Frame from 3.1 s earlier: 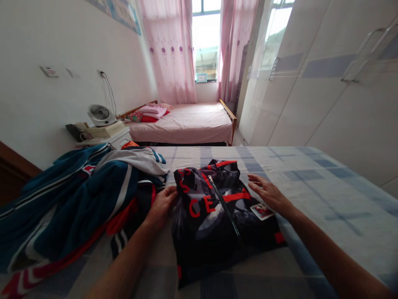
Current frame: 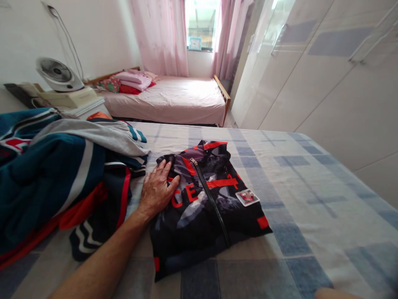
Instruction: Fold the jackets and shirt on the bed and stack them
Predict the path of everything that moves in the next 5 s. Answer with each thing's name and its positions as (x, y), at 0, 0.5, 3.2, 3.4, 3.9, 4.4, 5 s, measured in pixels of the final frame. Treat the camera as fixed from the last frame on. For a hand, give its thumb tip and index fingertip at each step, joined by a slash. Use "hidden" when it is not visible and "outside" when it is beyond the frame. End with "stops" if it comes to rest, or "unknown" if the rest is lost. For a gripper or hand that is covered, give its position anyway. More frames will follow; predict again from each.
black jacket with red lettering: (205, 203) (205, 203) (370, 210) (285, 179) stops

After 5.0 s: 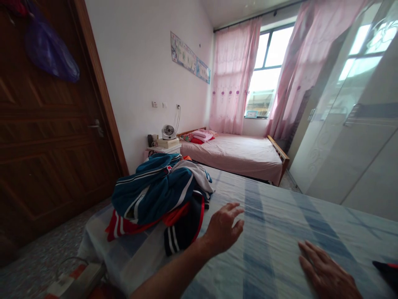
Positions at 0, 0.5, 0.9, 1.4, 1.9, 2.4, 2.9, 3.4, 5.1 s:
teal varsity jacket with gray sleeves: (159, 187) (163, 184) (174, 172) (225, 236) (228, 252) (227, 250) (272, 267) (257, 274) (298, 252)
left hand: (240, 220)/(243, 209) (163, 188)/(162, 185) (205, 161)/(208, 164) outside (217, 242)/(217, 224) (229, 211)/(232, 213) (191, 209)/(190, 205) (200, 227)/(198, 210) (232, 156)/(234, 158)
right hand: (304, 261)/(296, 247) (304, 264)/(294, 250) (306, 266)/(295, 255) (303, 258)/(297, 245) (272, 246)/(264, 244) (251, 245)/(246, 234) outside outside/(345, 279) outside

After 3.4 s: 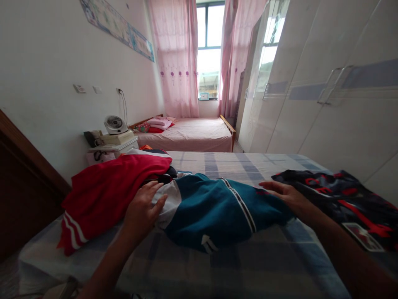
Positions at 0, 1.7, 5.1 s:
teal varsity jacket with gray sleeves: (215, 209) (234, 181) (222, 134)
left hand: (166, 196)/(163, 186) (183, 132)/(186, 134) (176, 107)/(177, 104)
right hand: (264, 192)/(257, 188) (297, 136)/(294, 135) (307, 99)/(303, 103)

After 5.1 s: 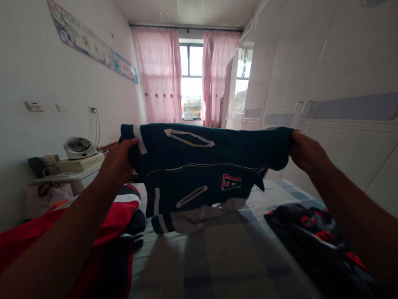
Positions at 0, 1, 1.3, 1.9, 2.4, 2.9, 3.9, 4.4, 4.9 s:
teal varsity jacket with gray sleeves: (202, 174) (229, 258) (226, 257) (227, 259) (229, 257) (230, 256) (229, 243) (233, 252) (233, 254)
left hand: (140, 141)/(142, 137) (139, 283)/(142, 260) (133, 290)/(138, 264) (156, 236)/(162, 227) (161, 206)/(161, 208) (181, 213)/(187, 204) (219, 188)/(215, 188) (199, 216)/(203, 215) (194, 276)/(222, 271)
right hand: (291, 134)/(287, 137) (334, 276)/(335, 278) unknown

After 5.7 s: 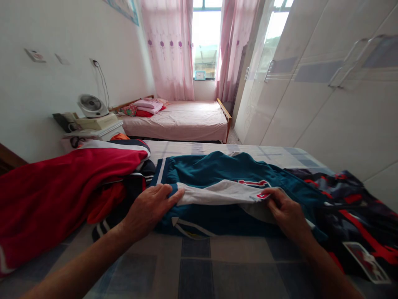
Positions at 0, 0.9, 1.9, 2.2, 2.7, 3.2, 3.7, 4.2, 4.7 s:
teal varsity jacket with gray sleeves: (227, 198) (225, 197) (222, 202) (220, 198) (219, 204) (219, 202) (215, 206) (214, 206) (213, 202)
left hand: (168, 201)/(183, 195) (179, 194)/(184, 186) (172, 164)/(174, 158) (164, 165)/(168, 163) (171, 180)/(178, 176) (184, 190)/(186, 179) (181, 185)/(185, 178) (173, 170)/(172, 172) (168, 168)/(169, 167)
right hand: (267, 200)/(261, 195) (249, 192)/(242, 186) (240, 156)/(238, 154) (256, 156)/(252, 153) (250, 167)/(245, 166) (219, 154)/(218, 157) (266, 210)/(260, 215) (262, 166)/(264, 168) (268, 165)/(271, 163)

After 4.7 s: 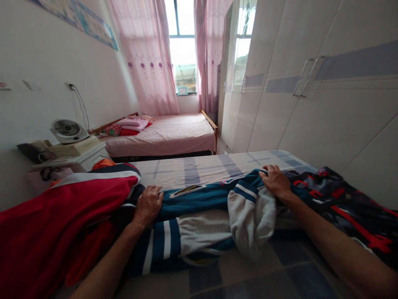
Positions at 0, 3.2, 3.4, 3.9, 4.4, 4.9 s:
teal varsity jacket with gray sleeves: (215, 220) (224, 220) (222, 217) (218, 215) (212, 214) (220, 213)
left hand: (163, 191)/(163, 188) (152, 219)/(151, 211) (153, 217)/(152, 208) (217, 238)/(224, 235) (235, 229)/(236, 231) (204, 213)/(205, 202)
right hand: (260, 172)/(262, 169) (263, 173)/(259, 179) (263, 172)/(259, 178) (249, 190)/(246, 188) (248, 178)/(246, 179) (256, 181)/(251, 180)

